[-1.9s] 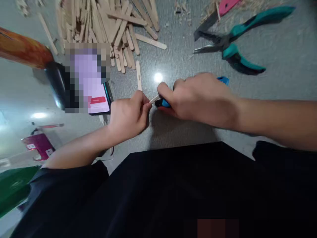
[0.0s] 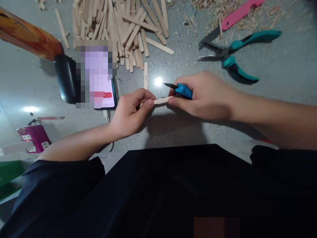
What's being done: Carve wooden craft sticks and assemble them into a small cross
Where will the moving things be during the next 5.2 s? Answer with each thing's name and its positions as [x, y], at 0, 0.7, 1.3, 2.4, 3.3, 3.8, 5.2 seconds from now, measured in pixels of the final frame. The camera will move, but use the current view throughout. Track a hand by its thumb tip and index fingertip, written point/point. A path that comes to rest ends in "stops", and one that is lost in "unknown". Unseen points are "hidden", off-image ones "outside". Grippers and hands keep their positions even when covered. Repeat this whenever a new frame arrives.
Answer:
wooden craft stick: [158, 101] [151, 92] [153, 91] [154, 97] [153, 93] stops
blue and black utility knife: [187, 93] [173, 94] [178, 109] [184, 117] [181, 112] stops
left hand: [153, 101]/[154, 105] [160, 103]/[150, 101] [159, 104]/[152, 102] [157, 108]/[152, 109] [158, 105]/[152, 106] [162, 103]/[151, 106] [161, 103]/[152, 107]
right hand: [167, 100]/[176, 102] [156, 60]/[162, 80] [158, 97]/[158, 104] [160, 102]/[170, 109] [158, 101]/[164, 110] [158, 99]/[164, 108] [155, 103]/[165, 111]

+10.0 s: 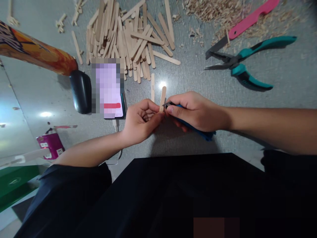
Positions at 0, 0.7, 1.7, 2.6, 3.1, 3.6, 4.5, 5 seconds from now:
blue and black utility knife: [189, 124] [190, 123] [187, 117] [187, 123] [187, 123] [188, 122] [189, 124] [191, 129]
left hand: [170, 115]/[158, 116] [169, 114]/[159, 117] [167, 115]/[159, 110] [165, 109]/[161, 116] [165, 109]/[161, 117] [164, 109]/[161, 117] [164, 111]/[158, 121] [164, 112]/[158, 122]
right hand: [165, 111]/[173, 119] [164, 113]/[174, 121] [165, 99]/[173, 108] [164, 108]/[169, 117] [165, 105]/[172, 116] [165, 105]/[171, 116] [165, 106]/[176, 116] [165, 107]/[175, 117]

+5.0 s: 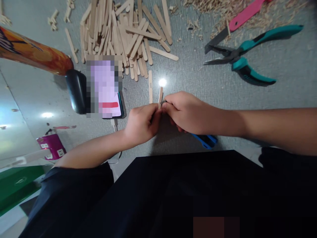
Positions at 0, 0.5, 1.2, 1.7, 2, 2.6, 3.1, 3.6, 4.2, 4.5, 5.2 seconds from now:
blue and black utility knife: [191, 128] [190, 122] [190, 121] [189, 121] [189, 121] [192, 128] [194, 122] [196, 122] [189, 121] [190, 122] [190, 118]
left hand: [162, 110]/[156, 121] [164, 109]/[160, 114] [165, 108]/[159, 116] [164, 107]/[158, 113] [166, 107]/[159, 113] [162, 108]/[160, 112] [164, 106]/[160, 112] [167, 110]/[163, 115] [164, 109]/[161, 112] [167, 112]/[163, 114] [165, 112]/[161, 117]
right hand: [163, 106]/[174, 116] [164, 105]/[172, 116] [163, 107]/[174, 117] [162, 109]/[169, 117] [161, 107]/[170, 116] [165, 105]/[173, 116] [163, 105]/[173, 114] [160, 109]/[171, 118] [163, 107]/[171, 117] [165, 107]/[174, 120] [165, 112]/[174, 121]

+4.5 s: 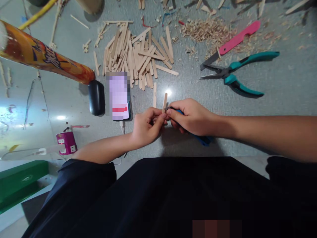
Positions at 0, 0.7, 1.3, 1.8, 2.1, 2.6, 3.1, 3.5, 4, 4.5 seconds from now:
blue and black utility knife: [188, 126] [187, 122] [187, 121] [186, 121] [186, 122] [187, 122] [186, 121] [186, 121] [186, 122] [192, 131]

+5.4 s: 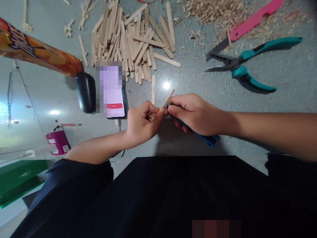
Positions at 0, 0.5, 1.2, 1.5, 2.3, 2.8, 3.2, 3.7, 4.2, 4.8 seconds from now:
left hand: [168, 111]/[159, 118] [166, 109]/[156, 116] [172, 113]/[159, 118] [172, 115]/[157, 118] [167, 114]/[159, 119] [170, 113]/[158, 118] [172, 115]/[159, 117] [173, 116]/[159, 117] [171, 113]/[159, 115] [167, 111]/[159, 114]

